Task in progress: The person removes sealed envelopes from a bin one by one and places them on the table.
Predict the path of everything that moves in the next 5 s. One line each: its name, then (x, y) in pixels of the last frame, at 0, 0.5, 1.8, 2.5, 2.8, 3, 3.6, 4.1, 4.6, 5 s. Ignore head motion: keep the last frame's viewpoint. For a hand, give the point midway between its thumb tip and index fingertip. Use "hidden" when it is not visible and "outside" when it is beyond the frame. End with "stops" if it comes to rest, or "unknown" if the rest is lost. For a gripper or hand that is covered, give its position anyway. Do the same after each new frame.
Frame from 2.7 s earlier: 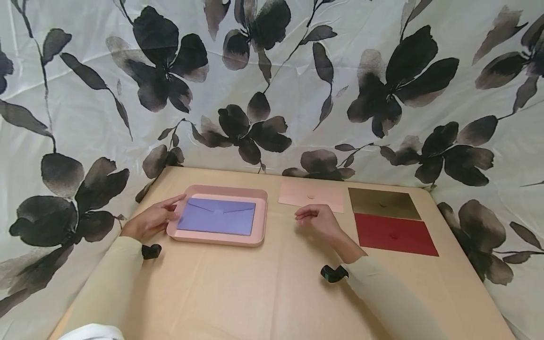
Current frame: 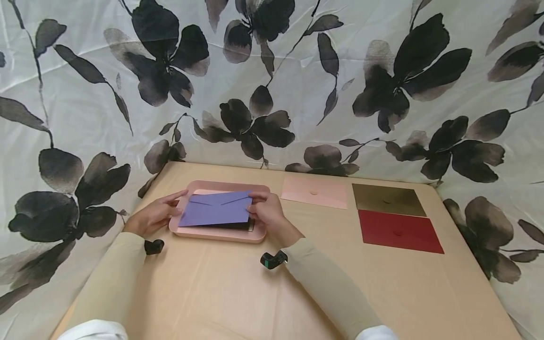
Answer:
purple envelope: (217, 209) (220, 209) (243, 213) (255, 214) (260, 214) (263, 214) (273, 214) (279, 215) (290, 217) (298, 217)
right hand: (244, 202) (247, 205) (271, 206) (284, 207) (289, 208) (293, 208) (303, 210) (311, 211) (321, 212) (330, 215)

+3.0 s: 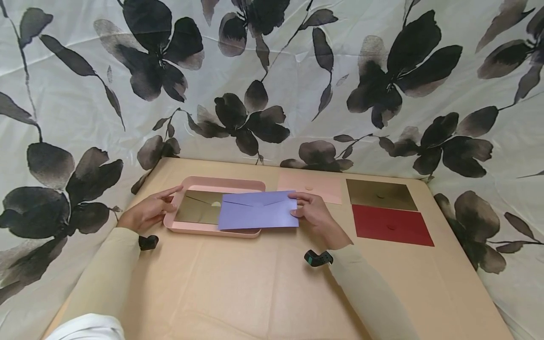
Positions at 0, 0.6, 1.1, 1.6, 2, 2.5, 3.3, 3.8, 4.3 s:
purple envelope: (258, 210) (268, 210) (274, 211) (285, 213) (293, 213) (303, 214) stops
right hand: (288, 204) (298, 205) (305, 206) (315, 208) (324, 210) (334, 212) stops

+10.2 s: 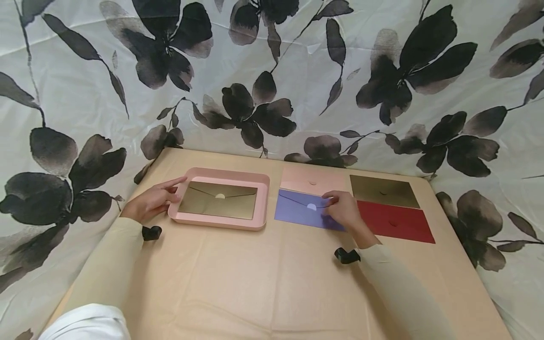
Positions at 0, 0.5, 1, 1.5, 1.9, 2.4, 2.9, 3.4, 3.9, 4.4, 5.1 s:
gold envelope: (218, 200) (218, 200) (218, 200) (218, 200) (218, 200) (217, 197) (218, 194) (220, 195) (227, 196) (239, 198) (256, 202)
right hand: (323, 204) (293, 202) (268, 198) (245, 191) (244, 185) (249, 187) (243, 183) (248, 187) (257, 190) (269, 191) (287, 194)

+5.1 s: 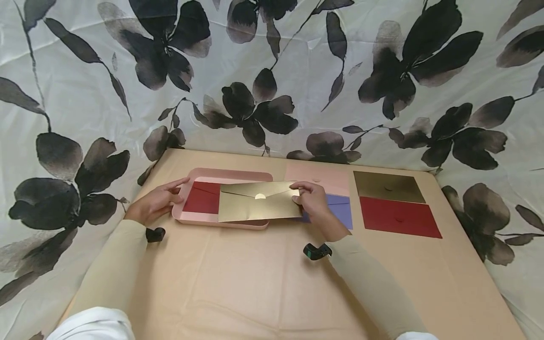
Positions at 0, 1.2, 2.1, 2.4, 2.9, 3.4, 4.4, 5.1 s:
gold envelope: (259, 201) (293, 211) (316, 218) (325, 218) (342, 226) (356, 232) (372, 242) (386, 247)
right hand: (290, 192) (324, 203) (346, 211) (355, 211) (371, 219) (386, 227) (404, 237) (419, 243)

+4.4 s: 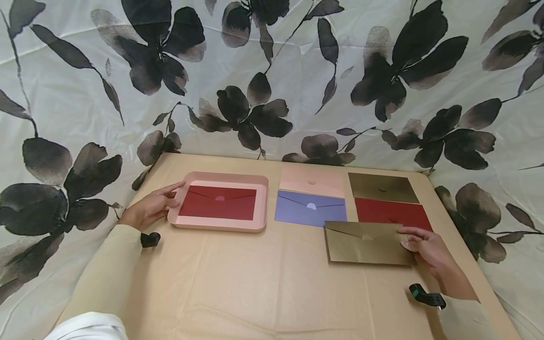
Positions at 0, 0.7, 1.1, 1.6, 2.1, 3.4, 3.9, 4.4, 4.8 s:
gold envelope: (367, 243) (381, 247) (391, 249) (399, 255) (404, 255) hidden hidden (406, 255) (407, 254)
right hand: (399, 237) (413, 243) (423, 245) (429, 251) (435, 250) unknown

